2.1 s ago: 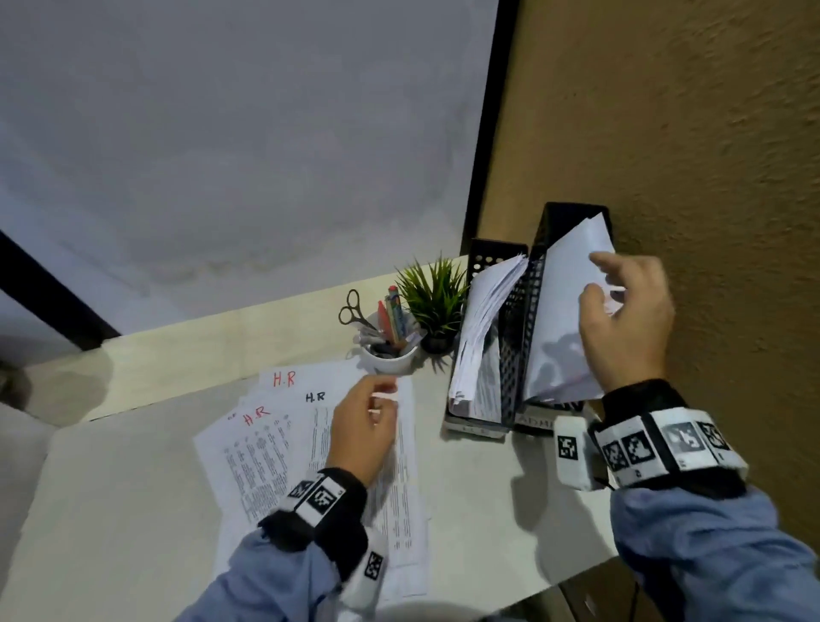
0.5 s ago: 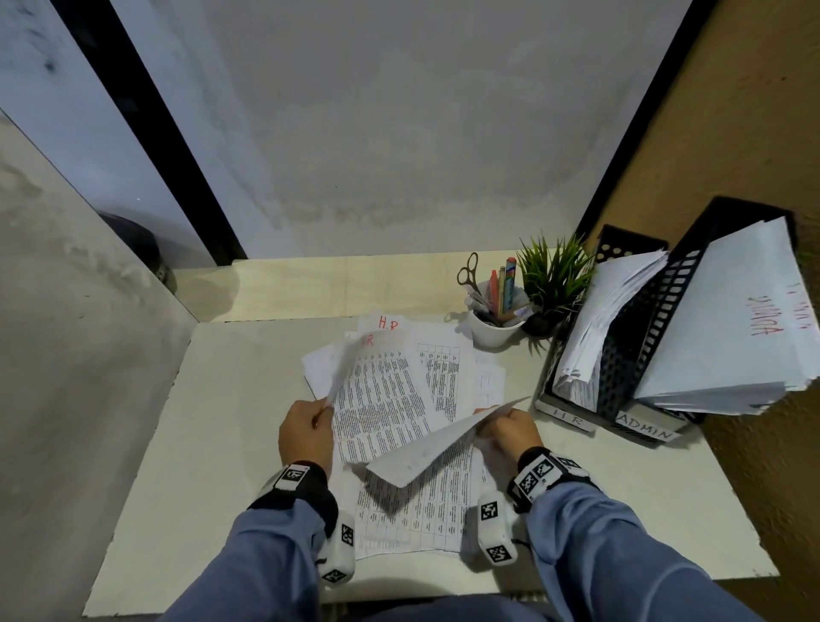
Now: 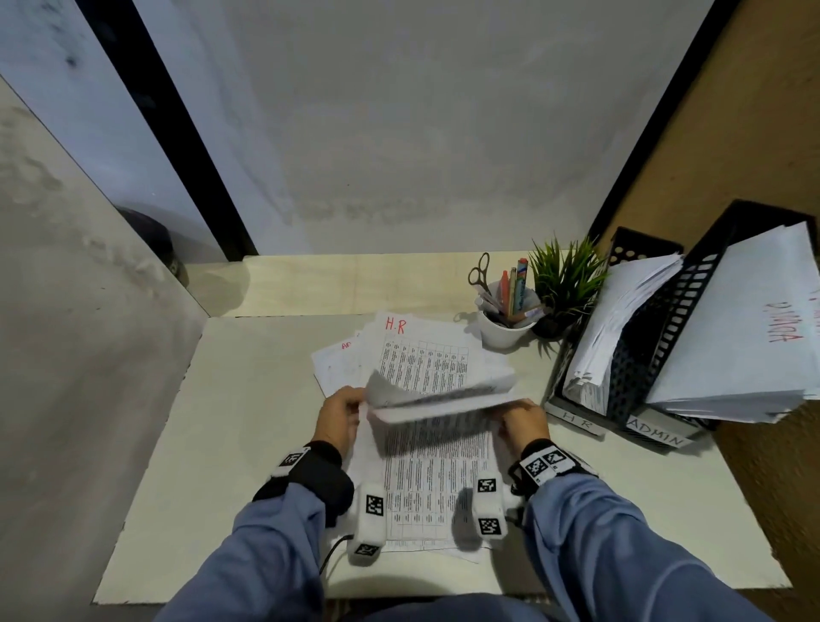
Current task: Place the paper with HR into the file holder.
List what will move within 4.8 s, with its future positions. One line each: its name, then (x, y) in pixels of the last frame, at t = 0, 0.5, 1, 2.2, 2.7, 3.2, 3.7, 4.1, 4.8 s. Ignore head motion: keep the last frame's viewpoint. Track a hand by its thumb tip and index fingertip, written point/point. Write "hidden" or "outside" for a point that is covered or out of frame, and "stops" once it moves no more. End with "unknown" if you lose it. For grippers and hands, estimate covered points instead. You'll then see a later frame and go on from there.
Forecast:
bunch of printed papers marked HR in black: (438, 417) (445, 443) (450, 429) (459, 440) (443, 380) (443, 358) (448, 357) (529, 285) (695, 260)
left hand: (367, 392)/(375, 404) (380, 408)/(366, 404) (354, 430)/(369, 432) (362, 434)/(370, 429) (397, 363)/(397, 354) (407, 366)/(397, 351) (407, 379)/(400, 386) (468, 289)/(474, 290) (631, 266)/(628, 261)
right hand: (501, 422)/(499, 406) (503, 445)/(493, 431) (503, 436)/(496, 427) (518, 449)/(514, 439) (484, 368)/(489, 360) (467, 366)/(478, 346) (492, 366)/(488, 359) (579, 322)/(625, 339) (682, 301)/(673, 287)

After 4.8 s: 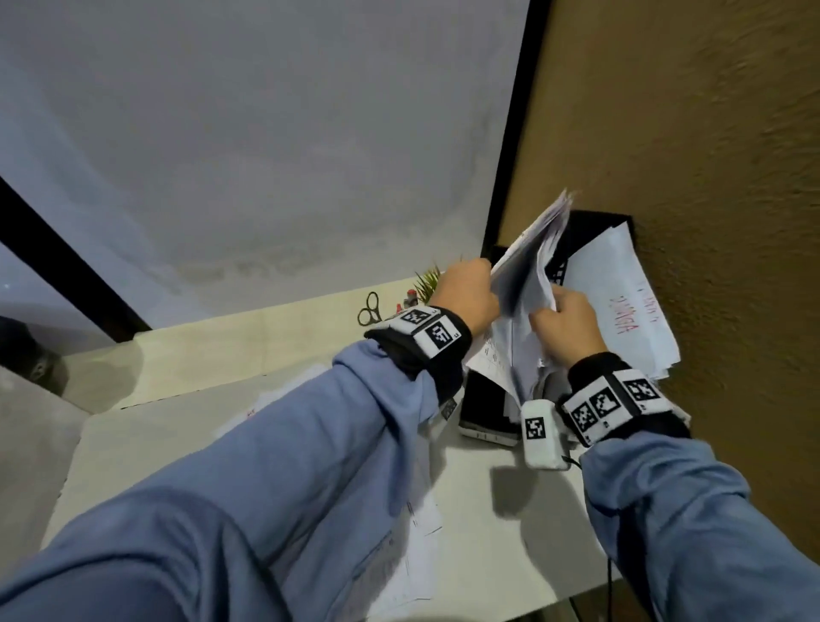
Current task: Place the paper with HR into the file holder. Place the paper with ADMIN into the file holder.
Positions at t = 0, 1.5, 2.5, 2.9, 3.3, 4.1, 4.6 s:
bunch of printed papers marked ADMIN in red: hidden (322, 497) (343, 517) (334, 484) (373, 478) (352, 485) (310, 388)
left hand: (485, 291)/(485, 285) (279, 510)/(275, 501) (279, 508)/(283, 505) (282, 484)/(279, 486) (249, 472)/(249, 466) (284, 516)/(296, 474) (278, 412)/(263, 393)
right hand: (535, 314)/(524, 304) (407, 499)/(404, 484) (409, 483)/(407, 470) (406, 449)/(407, 434) unknown

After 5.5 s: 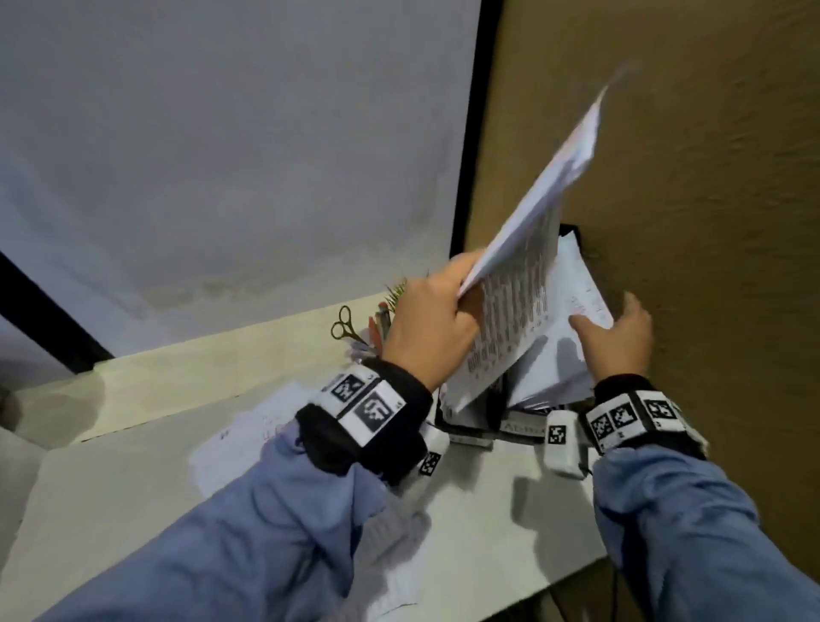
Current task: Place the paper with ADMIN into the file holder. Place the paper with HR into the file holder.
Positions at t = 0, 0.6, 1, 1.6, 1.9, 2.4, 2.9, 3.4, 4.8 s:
bunch of printed papers marked ADMIN in red: (523, 263) (609, 277) (554, 304) (563, 323) stops
bunch of printed papers marked HR in red: (307, 479) (307, 479) (307, 479) (307, 479) (307, 479) (309, 513) (312, 499) (308, 514) (300, 523)
left hand: (468, 289)/(490, 282) (538, 342)/(552, 286) (545, 362)/(541, 343) (384, 431)/(394, 416) (273, 514)/(239, 516) (260, 522)/(248, 535) (238, 503)/(228, 526) (211, 503)/(215, 486) (203, 518)/(213, 498)
right hand: (574, 315)/(623, 296) (595, 343)/(591, 342) (578, 319)/(599, 266) (471, 353)/(452, 335) (395, 468)/(393, 458) (397, 500)/(384, 489) (389, 470)/(382, 461) (401, 488)/(388, 479) (388, 487)/(381, 478)

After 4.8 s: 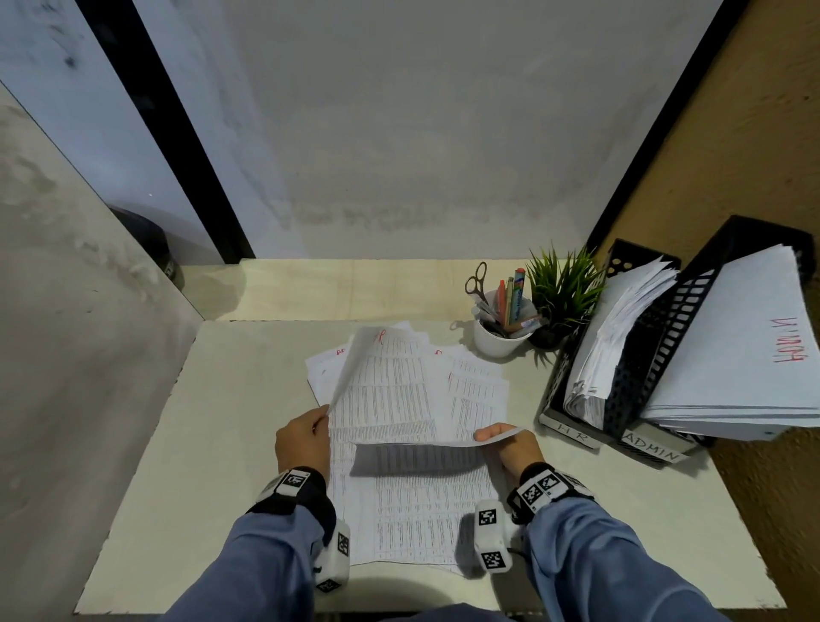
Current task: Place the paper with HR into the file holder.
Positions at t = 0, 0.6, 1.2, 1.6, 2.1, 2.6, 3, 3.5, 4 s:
bunch of printed papers marked HR in red: (416, 455) (429, 453) (438, 434) (439, 450) (434, 459) (437, 367) (443, 391) (550, 253) (674, 263)
left hand: (319, 419)/(327, 405) (338, 435)/(355, 429) (318, 430)/(318, 422) (319, 430)/(321, 424) (342, 436)/(358, 435) (383, 354)/(374, 336) (401, 407)/(396, 398) (481, 280)/(467, 293) (618, 260)/(608, 256)
right hand: (483, 451)/(481, 441) (483, 443)/(488, 428) (492, 438)/(493, 439) (500, 452)/(496, 435) (506, 437)/(504, 434) (490, 358)/(488, 340) (476, 420)/(470, 412) (584, 328)/(628, 344) (657, 337)/(643, 333)

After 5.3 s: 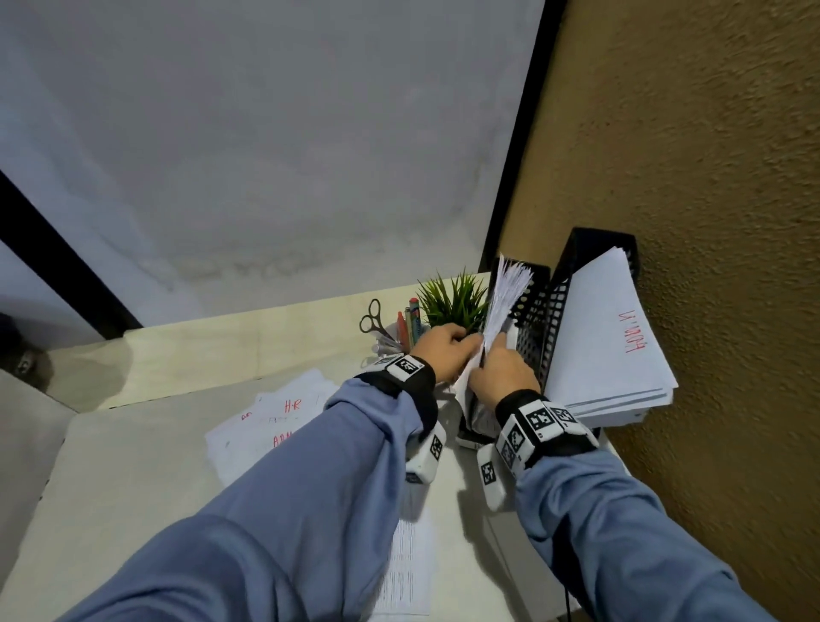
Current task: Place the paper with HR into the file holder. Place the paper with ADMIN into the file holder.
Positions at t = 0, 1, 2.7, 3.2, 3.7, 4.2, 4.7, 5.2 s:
bunch of printed papers marked ADMIN in red: (404, 558) (349, 505) (340, 502) (359, 501) (350, 522) (354, 528) (337, 414) (337, 434)
left hand: (480, 334)/(471, 337) (304, 514)/(299, 516) (231, 504)/(244, 488) (249, 516)/(267, 504) (265, 511)/(259, 512) (265, 535)/(274, 532) (287, 420)/(281, 406) (305, 461)/(304, 453)
right hand: (480, 367)/(504, 334) (413, 488)/(412, 478) (392, 478)/(401, 470) (423, 484)/(414, 478) (420, 495)/(406, 493) (423, 484)/(409, 477) (390, 403)/(381, 401) (383, 464)/(378, 460)

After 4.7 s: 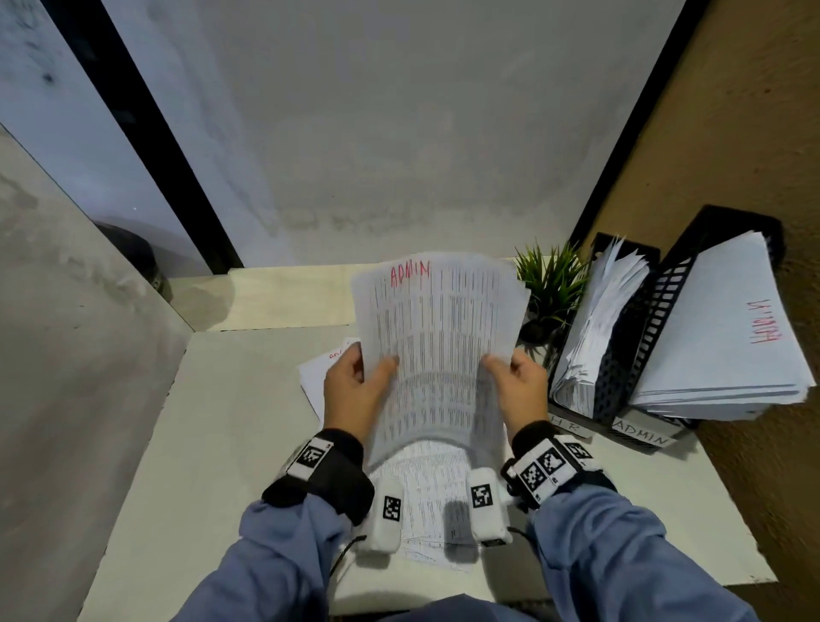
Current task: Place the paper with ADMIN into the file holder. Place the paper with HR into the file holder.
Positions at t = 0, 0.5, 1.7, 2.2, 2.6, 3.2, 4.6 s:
bunch of printed papers marked ADMIN in red: (436, 359) (424, 380) (781, 296) (689, 322) (715, 333) stops
printed sheet marked HR in red: (429, 487) (429, 487) (429, 487) (429, 487) (429, 487) (429, 487) (429, 459)
left hand: (395, 354)/(391, 341) (400, 397)/(398, 391) (685, 350)/(721, 296) (684, 396)/(681, 351) (586, 384)/(595, 389) (393, 444)/(352, 423) (342, 431)/(359, 430)
right hand: (488, 357)/(482, 352) (470, 414)/(467, 409) (804, 320)/(787, 308) (751, 351)/(783, 293) (714, 315)/(701, 281) (486, 456)/(481, 440) (477, 460)/(475, 441)

